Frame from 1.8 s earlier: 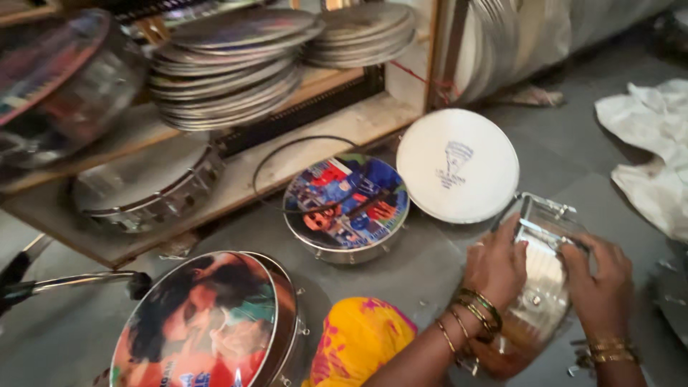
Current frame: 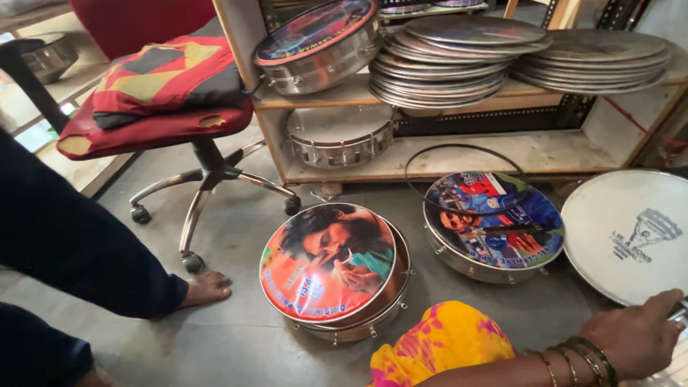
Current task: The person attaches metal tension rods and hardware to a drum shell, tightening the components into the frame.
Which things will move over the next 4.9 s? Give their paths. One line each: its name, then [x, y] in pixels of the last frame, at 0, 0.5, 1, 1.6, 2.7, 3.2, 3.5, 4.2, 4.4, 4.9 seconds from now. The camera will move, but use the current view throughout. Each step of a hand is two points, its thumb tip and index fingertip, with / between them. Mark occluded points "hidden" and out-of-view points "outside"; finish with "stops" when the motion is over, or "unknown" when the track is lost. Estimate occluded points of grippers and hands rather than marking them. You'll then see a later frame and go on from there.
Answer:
steel drum shell: [679, 349] outside outside outside outside outside outside outside outside outside
left hand: [677, 334]/[671, 298] outside outside outside [678, 361]/outside [674, 370]/[683, 328] outside outside outside outside

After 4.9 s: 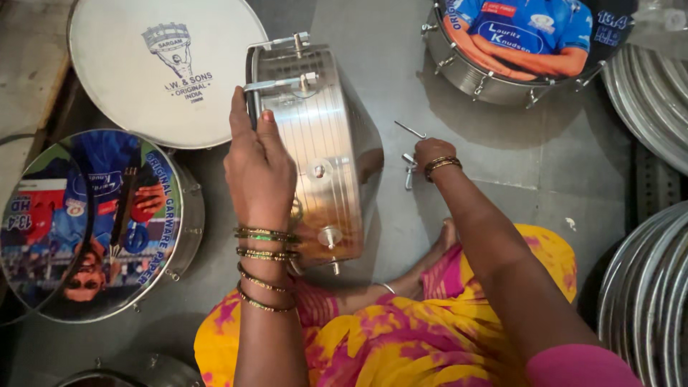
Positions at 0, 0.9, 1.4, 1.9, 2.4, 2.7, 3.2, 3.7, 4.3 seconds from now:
steel drum shell: [317, 156] [328, 168] [325, 157] [329, 157] [321, 155] [312, 160] [296, 169] stops
hooked metal tension rod: hidden [413, 137] [459, 61] [428, 107] [366, 122] [303, 87] [258, 118] [242, 131] [258, 131]
left hand: [266, 116]/[236, 89] [285, 120]/[259, 99] [295, 148]/[276, 132] [294, 135]/[275, 120] [289, 136]/[270, 117] [280, 137]/[259, 117] [273, 141]/[253, 124] [271, 139]/[254, 124] [274, 136]/[247, 124]
right hand: [422, 160]/[425, 156] [407, 138]/[407, 132] [473, 76]/[474, 66] [439, 117]/[419, 79] [386, 126]/[373, 116] [313, 125]/[303, 89] [258, 134]/[206, 72] [266, 143]/[212, 103] [282, 147]/[233, 117]

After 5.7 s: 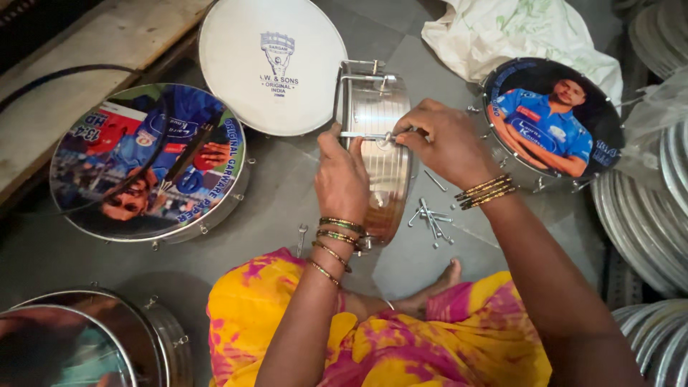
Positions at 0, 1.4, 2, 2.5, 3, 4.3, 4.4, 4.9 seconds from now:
steel drum shell: [376, 159] [386, 143] [397, 146] [405, 149] [429, 158] [389, 163] [385, 162] [380, 161]
drum with cricketer portrait on black head: [550, 121] [549, 130] [524, 48] stops
hooked metal tension rod: [365, 135] [365, 145] [380, 139] [391, 134] [425, 144] [378, 151] [373, 151] [369, 149]
small metal nut: hidden hidden hidden hidden hidden [465, 142] [447, 145] [402, 155]
right hand: [399, 139]/[399, 132] [543, 168]/[560, 194] [505, 163]/[509, 157] [464, 220]/[460, 218] [455, 220]/[451, 218] [465, 147]/[461, 138] [449, 150]/[447, 139] [402, 159]/[403, 146]

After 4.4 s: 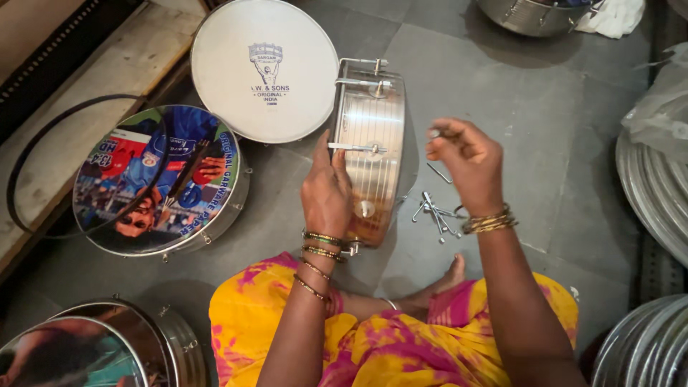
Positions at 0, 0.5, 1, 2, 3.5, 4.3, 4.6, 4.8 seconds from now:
small metal nut: [434, 133] [385, 149] [381, 146] [381, 148] [374, 144] [373, 149] [373, 148] [378, 150]
left hand: [340, 150]/[327, 129] [331, 148]/[319, 128] [329, 148]/[318, 126] [330, 149]/[320, 129] [330, 152]/[311, 126] stops
right hand: [436, 139]/[434, 126] [386, 153]/[385, 140] [384, 151]/[383, 139] [377, 157]/[384, 143] [392, 151]/[387, 136] [392, 165]/[384, 141] [382, 171]/[380, 143] [385, 173]/[385, 143]

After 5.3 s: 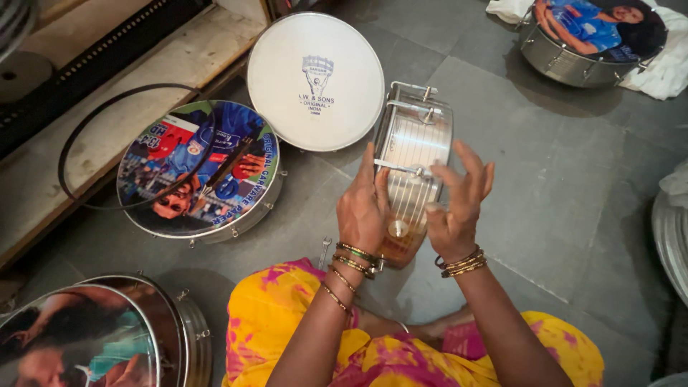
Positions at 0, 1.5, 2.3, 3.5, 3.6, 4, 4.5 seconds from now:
right hand: [429, 201]/[433, 172] [429, 199]/[439, 170] [425, 183]/[432, 171] [421, 182]/[429, 173] [421, 184]/[430, 173] [423, 180]/[428, 173] [424, 177]/[428, 166]

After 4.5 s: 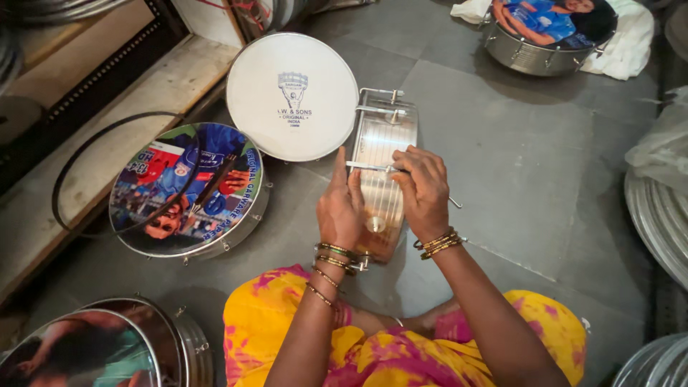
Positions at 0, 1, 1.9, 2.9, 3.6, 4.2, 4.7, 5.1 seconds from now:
steel drum shell: [382, 178] [354, 181] [372, 188] [380, 205] [392, 198] [385, 206] [382, 215] [383, 220]
hooked metal tension rod: [372, 167] [330, 191] [350, 176] [367, 129] [380, 124] [372, 128] [378, 133] hidden
small metal nut: [394, 169] [353, 196] [372, 181] hidden hidden hidden hidden hidden
hooked metal tension rod: hidden hidden hidden hidden hidden [462, 225] [462, 146] [365, 144]
left hand: [355, 171]/[340, 147] [317, 225]/[322, 218] [325, 220]/[330, 219] [356, 179]/[338, 157] [363, 169]/[358, 164] [353, 174]/[347, 165] [360, 181]/[353, 169] [359, 185]/[354, 182]
right hand: [395, 173]/[396, 163] [397, 99]/[387, 106] [408, 180]/[386, 186] [433, 235]/[427, 226] [449, 230]/[455, 225] [469, 215]/[466, 210] [482, 137]/[482, 128] [361, 128]/[346, 113]

